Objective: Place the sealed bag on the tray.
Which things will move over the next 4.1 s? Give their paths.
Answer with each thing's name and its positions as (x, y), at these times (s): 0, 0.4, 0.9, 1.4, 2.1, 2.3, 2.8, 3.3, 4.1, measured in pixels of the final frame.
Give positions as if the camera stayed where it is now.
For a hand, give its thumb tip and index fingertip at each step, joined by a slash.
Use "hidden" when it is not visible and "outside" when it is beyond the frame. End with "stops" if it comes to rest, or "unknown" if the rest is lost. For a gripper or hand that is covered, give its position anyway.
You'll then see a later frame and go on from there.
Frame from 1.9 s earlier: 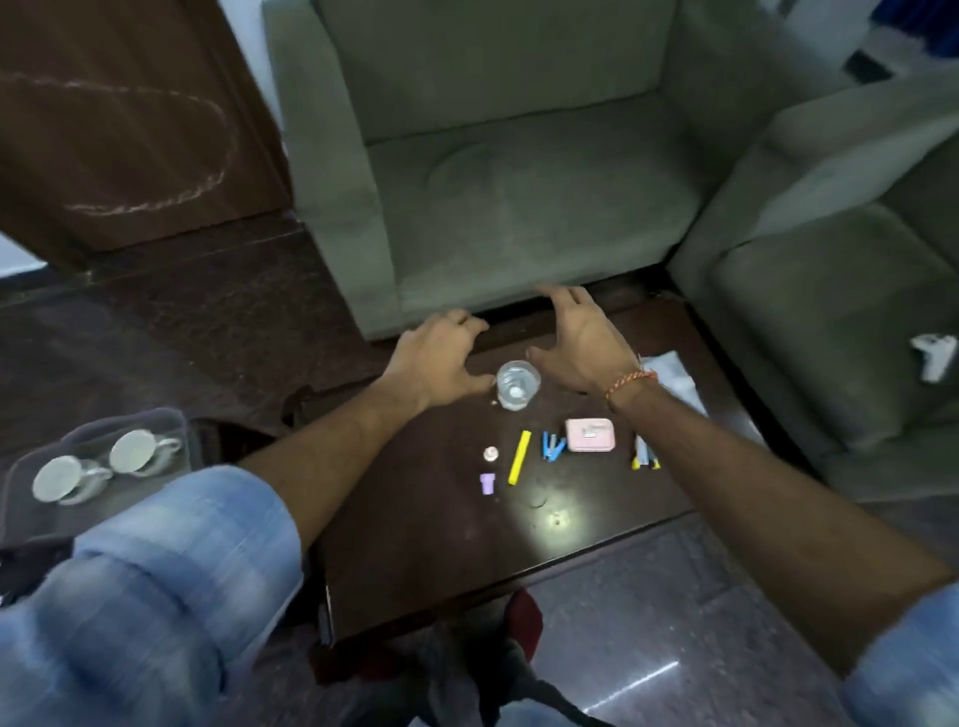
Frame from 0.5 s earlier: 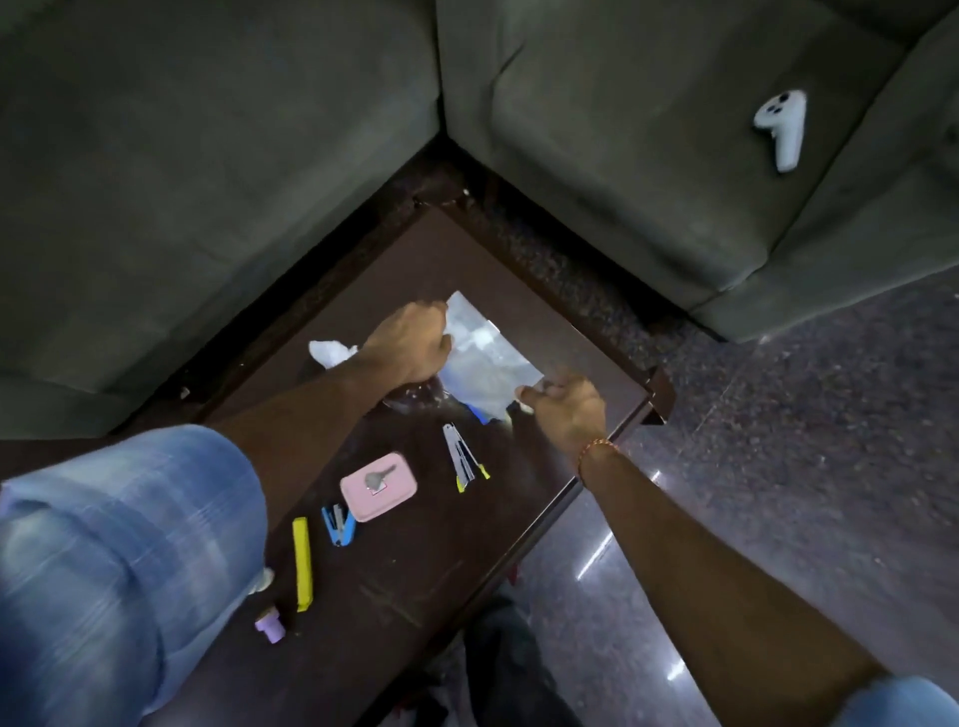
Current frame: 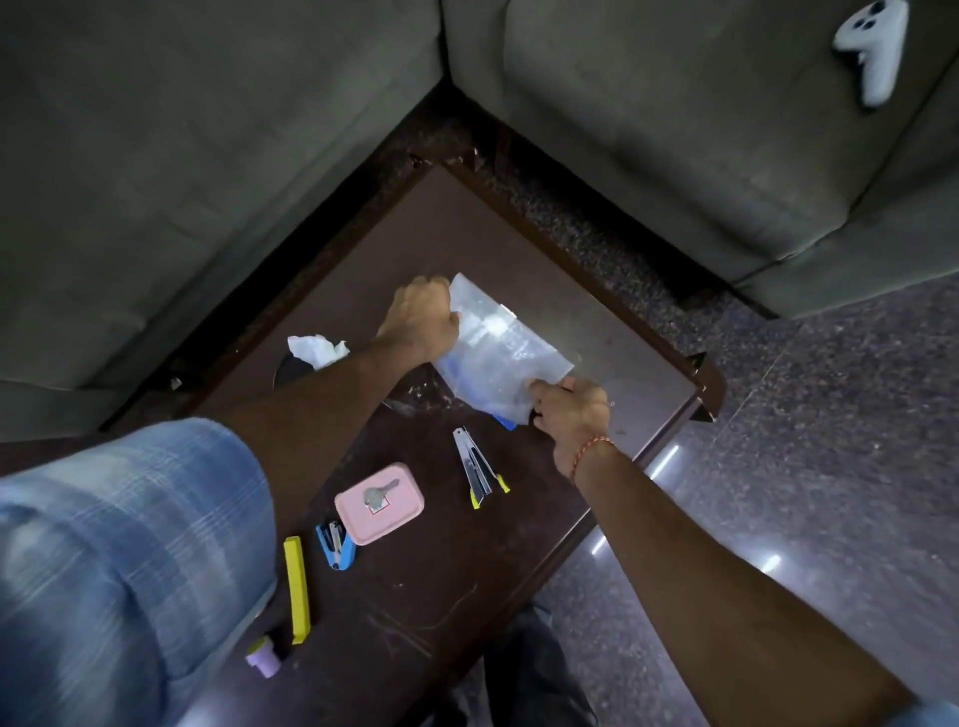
clear zip bag with blue seal: (502, 354) (522, 335) hidden hidden hidden outside outside outside outside
left hand: (454, 311)/(443, 292) (453, 273)/(430, 281) unknown
right hand: (527, 379)/(538, 383) (568, 365)/(592, 389) unknown

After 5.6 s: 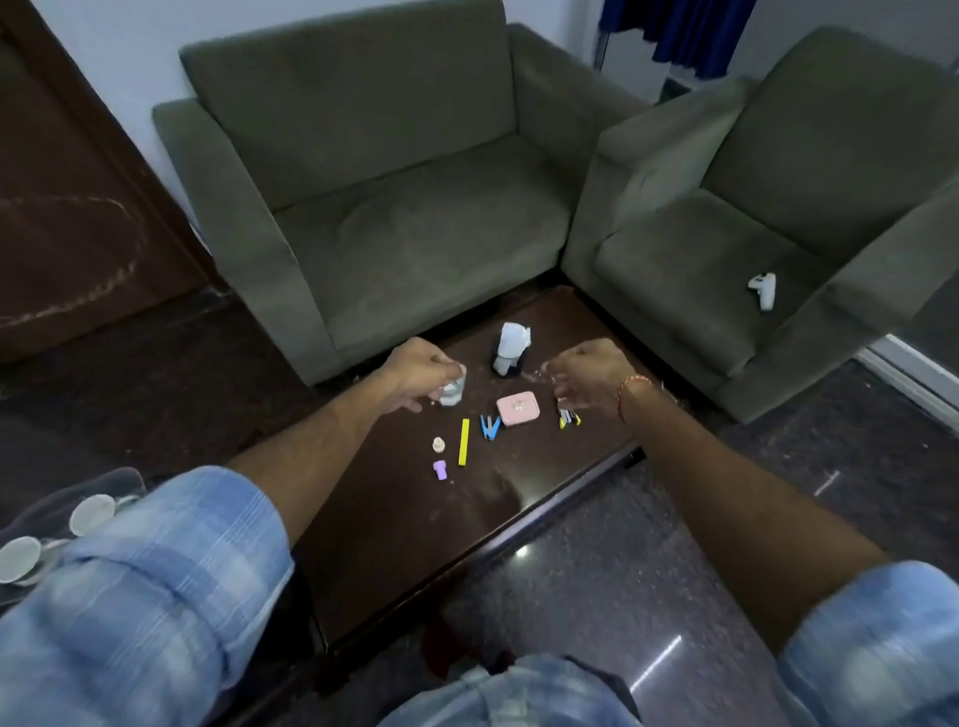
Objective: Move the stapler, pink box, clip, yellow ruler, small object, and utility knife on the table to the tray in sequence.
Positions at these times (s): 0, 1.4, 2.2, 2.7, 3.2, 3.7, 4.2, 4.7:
small blue stapler: (490, 427) (490, 420) (412, 400) (150, 449) outside outside (48, 593) (54, 591)
pink box: (518, 408) (511, 410) (470, 395) (274, 418) (87, 501) (78, 550) (108, 558) (119, 554)
left hand: (463, 371)/(461, 376) (493, 424)/(477, 419) (416, 414)/(405, 399) (157, 467)/(153, 442) outside outside (36, 604)/(45, 581) (35, 602)/(41, 591)
right hand: (544, 373)/(552, 374) (521, 426)/(515, 395) (483, 412)/(473, 380) (289, 440)/(268, 400) (101, 518)/(84, 479) (86, 565)/(77, 532) (107, 577)/(107, 539) (123, 570)/(119, 536)

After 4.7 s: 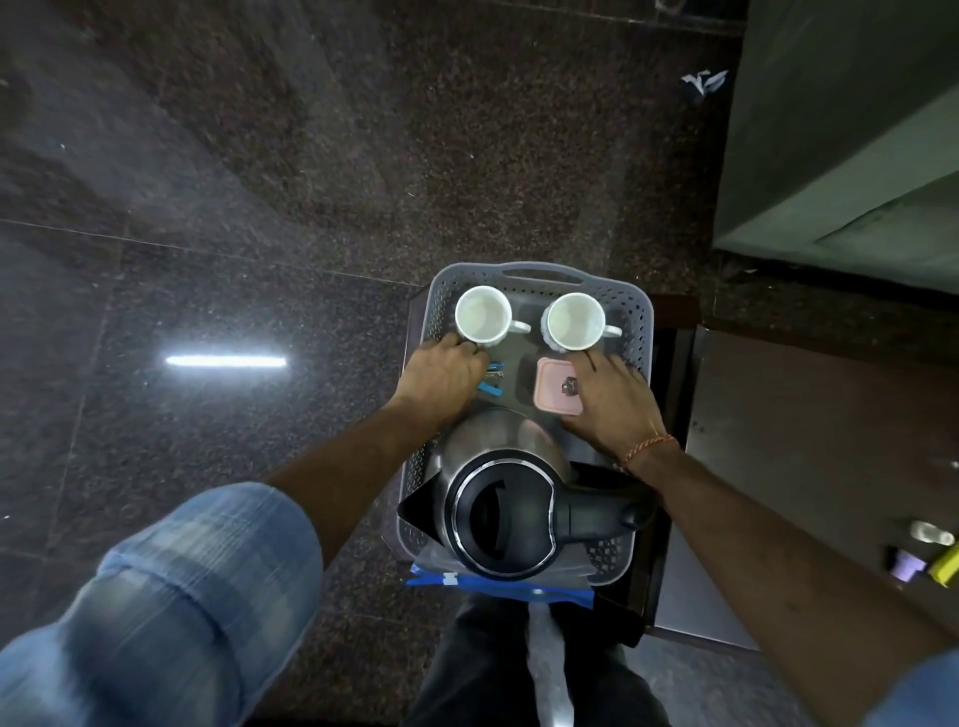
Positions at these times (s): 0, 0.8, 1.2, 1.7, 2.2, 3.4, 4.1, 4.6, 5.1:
yellow stick: outside outside outside outside outside outside outside (889, 434) (589, 378)
small white bottle: (936, 539) (936, 539) (936, 539) (936, 539) (936, 539) outside outside (678, 411) (484, 366)
left hand: (472, 376)/(474, 362) (738, 320)/(765, 283) outside outside outside outside outside (688, 431)/(668, 384) (487, 372)/(487, 353)
right hand: (562, 416)/(570, 365) (957, 461)/outside outside outside outside outside outside (906, 488)/(944, 492) (626, 410)/(617, 399)

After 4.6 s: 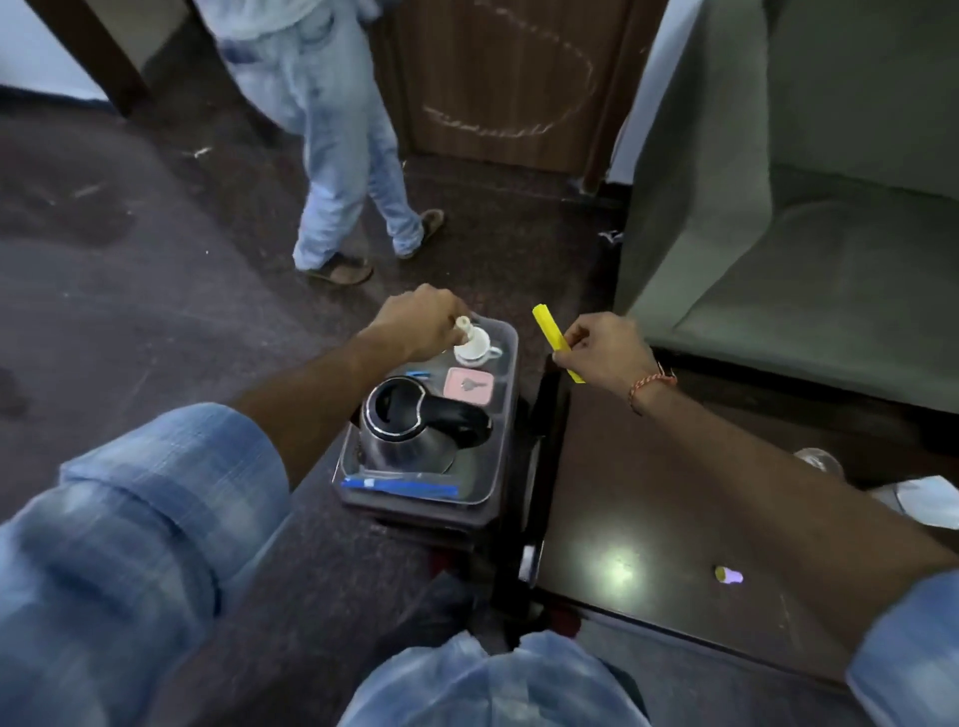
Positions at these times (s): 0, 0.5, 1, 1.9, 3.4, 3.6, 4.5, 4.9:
yellow stick: (556, 340) (463, 356) (461, 376) (474, 379) stops
small white bottle: (463, 325) (405, 347) (413, 371) stops
small purple object: (728, 574) (728, 574) (728, 574) (728, 574) (728, 574) (741, 597) (793, 560) (789, 496)
silver and yellow stapler: (921, 618) (921, 618) (921, 618) (921, 618) (921, 618) (921, 614) (956, 627) (956, 571)
left hand: (468, 335)/(468, 323) (404, 348)/(409, 343) (409, 369)/(410, 366) (409, 349)/(423, 329) (786, 616)/(790, 584) (761, 617)/(765, 585) (805, 567)/(805, 556) (798, 503)/(810, 495)
right hand: (557, 358)/(567, 356) (478, 368)/(476, 365) (474, 380)/(477, 376) (498, 358)/(508, 346) (954, 634)/outside (916, 620)/(944, 638) outside outside

